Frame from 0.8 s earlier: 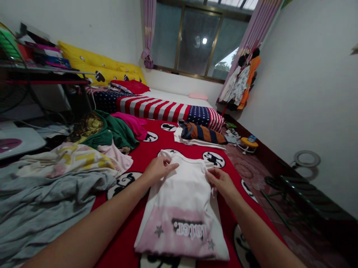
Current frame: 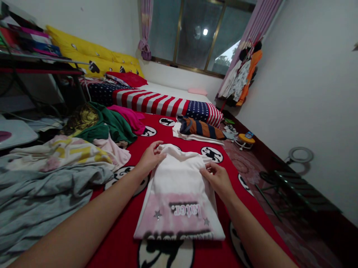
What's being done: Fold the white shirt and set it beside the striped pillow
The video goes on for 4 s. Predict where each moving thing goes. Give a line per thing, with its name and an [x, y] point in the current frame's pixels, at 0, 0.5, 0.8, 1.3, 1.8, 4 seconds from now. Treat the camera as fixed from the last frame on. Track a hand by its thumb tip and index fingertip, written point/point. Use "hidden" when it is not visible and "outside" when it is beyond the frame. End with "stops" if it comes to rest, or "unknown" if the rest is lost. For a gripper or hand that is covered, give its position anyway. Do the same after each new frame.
white shirt with pink print: [180, 192] [181, 191] [181, 192] [181, 194] [183, 192] [185, 174]
left hand: [168, 154]/[164, 143] [167, 154]/[169, 143] [180, 162]/[184, 161] [182, 170]/[179, 153] [167, 157]/[165, 147] [173, 144]/[176, 136]
right hand: [201, 170]/[204, 173] [204, 165]/[200, 161] [197, 159]/[195, 156] [187, 163]/[189, 150] [193, 173]/[196, 160] unknown

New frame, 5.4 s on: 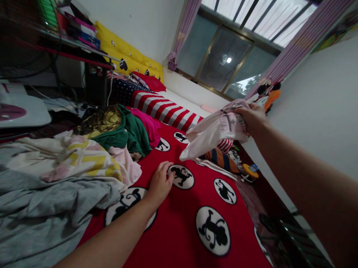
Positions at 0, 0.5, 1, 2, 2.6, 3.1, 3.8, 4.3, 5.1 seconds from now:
white shirt with pink print: [217, 130] [211, 156] stops
gray garment: [45, 212] [45, 212] [45, 212] [45, 212] [45, 212] [45, 212] outside [51, 182] [175, 194]
left hand: [172, 171]/[174, 164] [175, 176]/[177, 167] [173, 173]/[174, 163] [174, 177]/[179, 170] [178, 181]/[182, 172] [176, 179]/[177, 168] [67, 230]/[74, 186] [31, 167]/[39, 156] [170, 189]/[169, 171]
right hand: [233, 109]/[233, 109] [231, 156]/[235, 153] [177, 195]/[179, 181] stops

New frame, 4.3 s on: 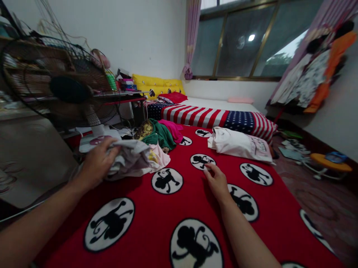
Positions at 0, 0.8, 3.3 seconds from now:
gray garment: [128, 158] [199, 174] [203, 199]
left hand: [122, 146]/[123, 144] [194, 170]/[192, 158] [144, 123]/[158, 126]
right hand: [205, 170]/[204, 165] [252, 166]/[244, 164] [308, 167]/[291, 157]

